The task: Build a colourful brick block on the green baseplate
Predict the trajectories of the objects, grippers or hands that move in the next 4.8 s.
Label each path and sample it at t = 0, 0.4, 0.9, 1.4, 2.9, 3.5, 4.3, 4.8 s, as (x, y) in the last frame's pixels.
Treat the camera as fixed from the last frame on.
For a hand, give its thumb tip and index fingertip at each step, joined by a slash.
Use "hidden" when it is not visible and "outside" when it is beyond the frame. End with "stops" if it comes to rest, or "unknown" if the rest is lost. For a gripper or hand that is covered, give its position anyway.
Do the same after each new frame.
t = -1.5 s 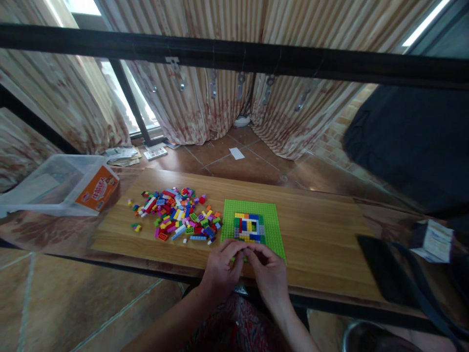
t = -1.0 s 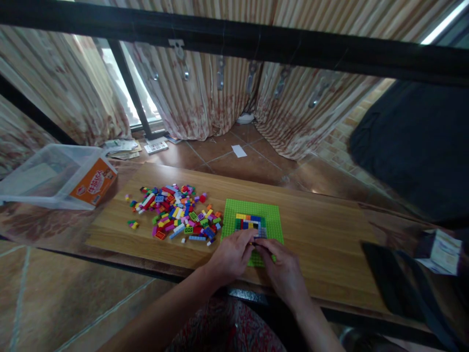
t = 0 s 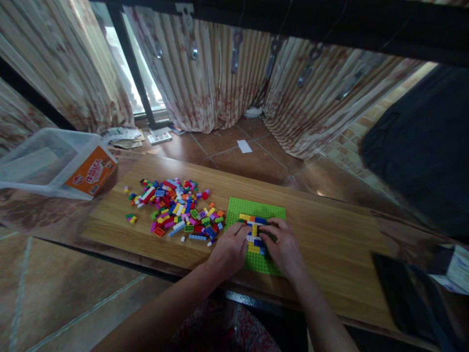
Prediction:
left hand: (247, 239)/(256, 231) (247, 240)/(255, 232) (248, 240)/(256, 234) (251, 238)/(256, 234) (248, 244)/(254, 233) (248, 244)/(255, 233) (248, 250)/(258, 233) (252, 246)/(258, 235)
right hand: (262, 233)/(258, 229) (262, 233)/(257, 233) (257, 238)/(253, 240) (264, 233)/(263, 226) (264, 231)/(263, 229) (264, 230)/(261, 230) (266, 228)/(265, 227) (266, 229)/(262, 226)

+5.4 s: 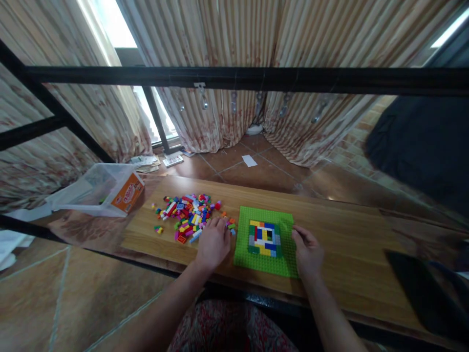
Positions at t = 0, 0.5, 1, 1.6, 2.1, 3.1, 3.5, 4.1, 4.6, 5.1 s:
left hand: (230, 230)/(232, 220) (237, 216)/(235, 217) (270, 237)/(276, 232) (271, 238)/(274, 238) (271, 238)/(271, 243) (277, 255)/(275, 239) (276, 255)/(274, 237) (238, 282)/(248, 268) (221, 270)/(230, 259) (207, 269)/(215, 257)
right hand: (295, 231)/(294, 228) (295, 231)/(292, 228) (294, 231)/(290, 229) (294, 231)/(289, 229) (293, 231)/(288, 229) (290, 232)/(285, 231) (289, 231)/(284, 230) (251, 219)/(259, 208) (247, 223)/(258, 210) (267, 211)/(274, 202)

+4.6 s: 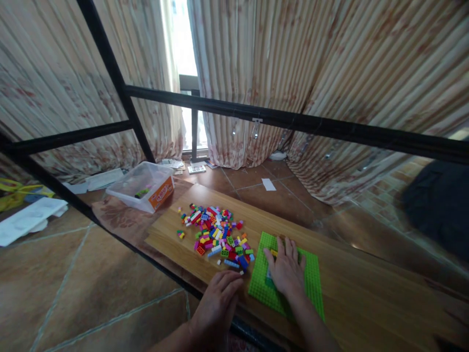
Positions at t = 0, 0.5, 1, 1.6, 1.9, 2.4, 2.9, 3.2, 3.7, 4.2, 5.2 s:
left hand: (238, 295)/(250, 286) (225, 289)/(235, 279) (232, 281)/(240, 272) (220, 282)/(229, 274) (223, 280)/(232, 272) (236, 274)/(242, 259) (245, 268)/(249, 254) (243, 262)/(248, 254) (222, 274)/(227, 257) (211, 270)/(215, 252) (226, 257)/(212, 231)
right hand: (268, 251)/(280, 240) (293, 244)/(300, 236) (271, 256)/(283, 241) (277, 248)/(282, 237) (263, 248)/(272, 236) (270, 245)/(276, 234) (274, 253)/(284, 240) (275, 254)/(286, 240) (271, 262)/(277, 247) (255, 271)/(256, 265) (239, 252)/(240, 252)

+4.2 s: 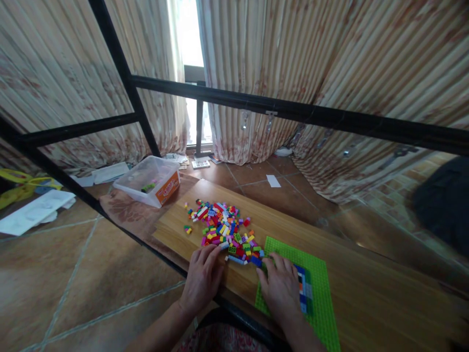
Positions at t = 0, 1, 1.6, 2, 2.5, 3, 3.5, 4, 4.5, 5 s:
dark blue brick: (256, 262) hidden (248, 217) (243, 215) (239, 215) (260, 231) (258, 247) (250, 256) stops
small yellow and green brick stack: (188, 229) (188, 229) (188, 229) hidden hidden hidden hidden (227, 242) (249, 269) (255, 277)
left hand: (219, 266)/(222, 248) (233, 252)/(219, 226) (218, 239)/(205, 219) (201, 217)/(192, 206) (207, 221)/(204, 209) (199, 203)/(205, 203) (197, 208)/(203, 205) (230, 246)/(229, 232) (255, 275)/(253, 259) (260, 281)/(257, 271)
right hand: (262, 268)/(263, 262) (246, 248)/(247, 248) (252, 220)/(250, 221) (246, 220)/(244, 219) (241, 219)/(240, 218) (261, 237)/(263, 236) (259, 252)/(261, 252) (251, 260)/(253, 266) (257, 269)/(254, 271) (274, 276)/(268, 277)

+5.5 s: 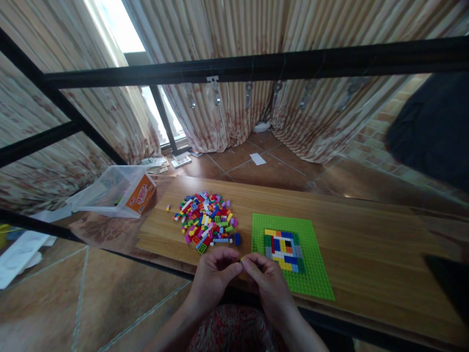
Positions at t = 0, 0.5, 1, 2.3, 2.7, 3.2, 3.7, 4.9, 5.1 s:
dark blue brick: (237, 239) (237, 239) (237, 239) (237, 239) (238, 240) (272, 247) (288, 234) (269, 230) (269, 229)
small yellow and green brick stack: (241, 261) (240, 258) (217, 223) hidden hidden hidden hidden hidden hidden
small light blue brick: hidden hidden hidden (197, 208) (218, 258) (233, 255) (231, 244) stops
left hand: (244, 266)/(239, 260) (228, 258)/(227, 256) (201, 229)/(205, 228) (196, 213)/(198, 207) (219, 256)/(221, 252) (231, 253)/(234, 248) (230, 243)/(234, 238) (263, 229)/(271, 230) (266, 228)/(271, 231)
right hand: (243, 259)/(242, 267) (242, 255)/(241, 260) (219, 222)/(218, 219) (239, 227)/(236, 225) (238, 245)/(234, 234) (269, 253)/(268, 239) (291, 238)/(285, 227) (275, 229)/(268, 223) (273, 229)/(268, 223)

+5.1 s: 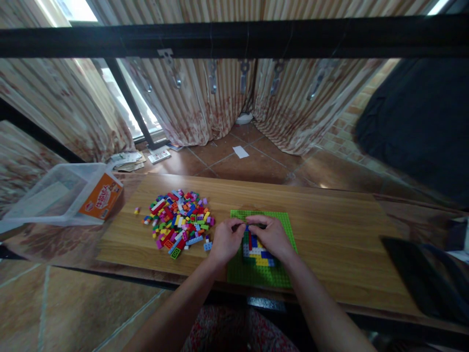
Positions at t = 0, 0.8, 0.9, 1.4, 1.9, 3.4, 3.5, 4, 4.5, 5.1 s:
small light blue brick: (208, 245) (208, 245) (208, 245) (208, 245) (208, 245) (208, 245) (208, 245) (208, 244) (214, 250) (259, 262)
left hand: (244, 225)/(249, 228) (241, 226)/(247, 230) (241, 226)/(248, 230) (248, 229)/(252, 232) (250, 230)/(255, 229) (250, 228)/(253, 231) (249, 229)/(253, 232) (209, 266)/(214, 252) (209, 256)/(213, 251) (254, 266)/(261, 260)
right hand: (250, 226)/(245, 220) (249, 227)/(244, 222) (253, 221)/(250, 216) (296, 235)/(292, 231) (292, 237)/(289, 233) (297, 242)/(294, 236) (305, 268)/(297, 254) unknown

